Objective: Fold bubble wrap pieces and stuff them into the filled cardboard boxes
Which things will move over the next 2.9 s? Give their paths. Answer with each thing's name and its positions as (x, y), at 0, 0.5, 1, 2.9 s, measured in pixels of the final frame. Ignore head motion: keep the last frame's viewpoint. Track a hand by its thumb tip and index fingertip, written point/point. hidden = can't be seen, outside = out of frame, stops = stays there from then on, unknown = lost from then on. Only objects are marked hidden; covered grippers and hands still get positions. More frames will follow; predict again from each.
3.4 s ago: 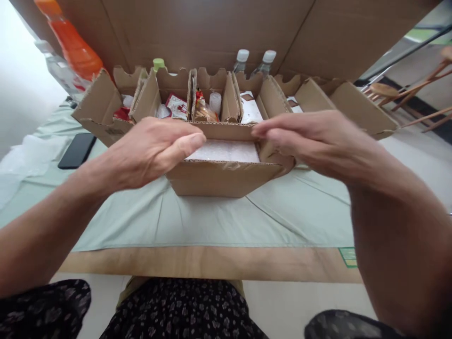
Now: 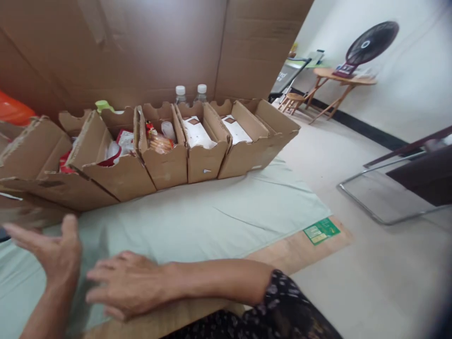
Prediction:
right hand: (100, 303)/(96, 294) (272, 123)/(268, 133) (257, 142)/(258, 140) (192, 176)/(189, 182)

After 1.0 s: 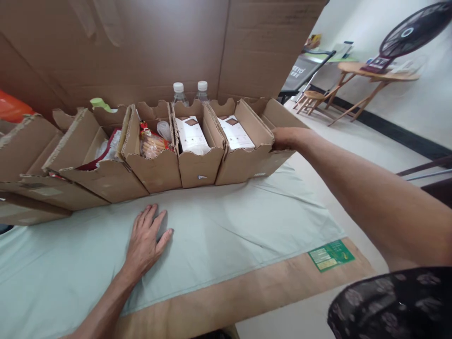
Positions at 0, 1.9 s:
left hand: (167, 228)/(165, 213) (161, 270)/(172, 262)
right hand: (260, 146)/(262, 145) (166, 191)/(167, 195)

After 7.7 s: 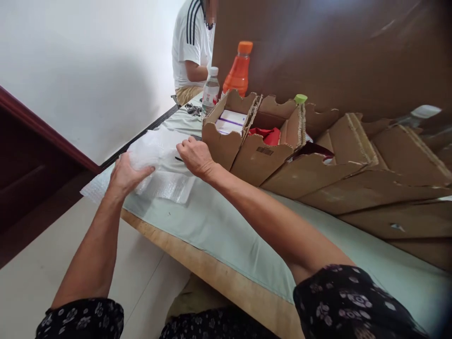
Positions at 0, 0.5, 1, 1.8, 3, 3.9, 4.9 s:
bunch of bubble wrap sheets: (148, 158) (144, 163) (152, 159) (165, 154) (165, 161) stops
curled bubble wrap piece: (173, 186) (173, 186) (171, 196) (175, 273) (166, 204) (176, 205) (176, 205)
bubble wrap strip: hidden hidden hidden (190, 199) (190, 199) (253, 210) (218, 191)
left hand: (150, 167)/(133, 154) (146, 158)/(141, 155) unknown
right hand: (183, 147)/(179, 150) (184, 161)/(183, 162) (182, 192)/(183, 177) (189, 242)/(181, 243) (177, 223)/(170, 214) (273, 219)/(271, 212) (370, 317)/(357, 302)

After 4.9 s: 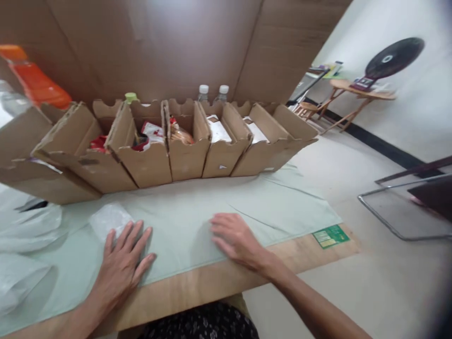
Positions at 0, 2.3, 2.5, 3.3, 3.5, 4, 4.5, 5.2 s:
cardboard box with red snack packets: (293, 132) (260, 169) (247, 169) stops
bubble wrap strip: (111, 221) (111, 221) (111, 221) (121, 259) (162, 264) (172, 242) (172, 243) (188, 240)
left hand: (148, 249)/(151, 229) (219, 226)/(206, 194) (168, 247)/(168, 227) (119, 269)/(60, 247) (143, 262)/(138, 240) (133, 254)/(125, 241) (168, 264)/(167, 233) (172, 264)/(174, 236)
right hand: (214, 233)/(210, 228) (278, 193)/(272, 188) unknown

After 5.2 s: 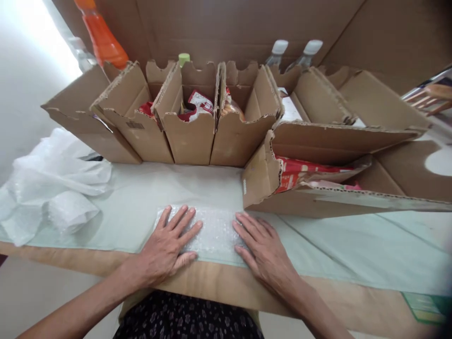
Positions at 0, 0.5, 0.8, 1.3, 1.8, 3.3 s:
bubble wrap strip: (214, 234) (206, 231) (197, 225) (200, 230) (199, 235) (197, 225)
left hand: (193, 251)/(201, 225) (184, 245)/(192, 222) (166, 216)/(169, 200) (160, 212)/(169, 194) (205, 197)/(215, 185) (185, 248)/(187, 234)
right hand: (238, 242)/(230, 225) (231, 247)/(223, 229) (239, 232)/(222, 217) (234, 228)/(230, 221) (218, 274)/(205, 260) (210, 253)/(201, 248)

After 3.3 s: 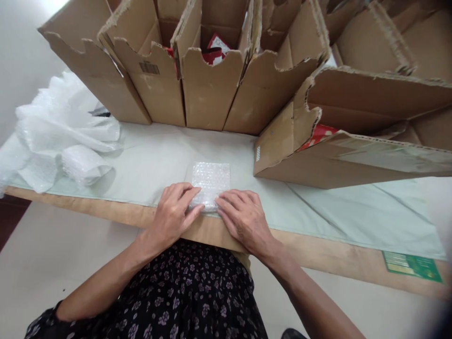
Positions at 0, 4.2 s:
left hand: (199, 204)/(202, 192) (381, 292)/(407, 226)

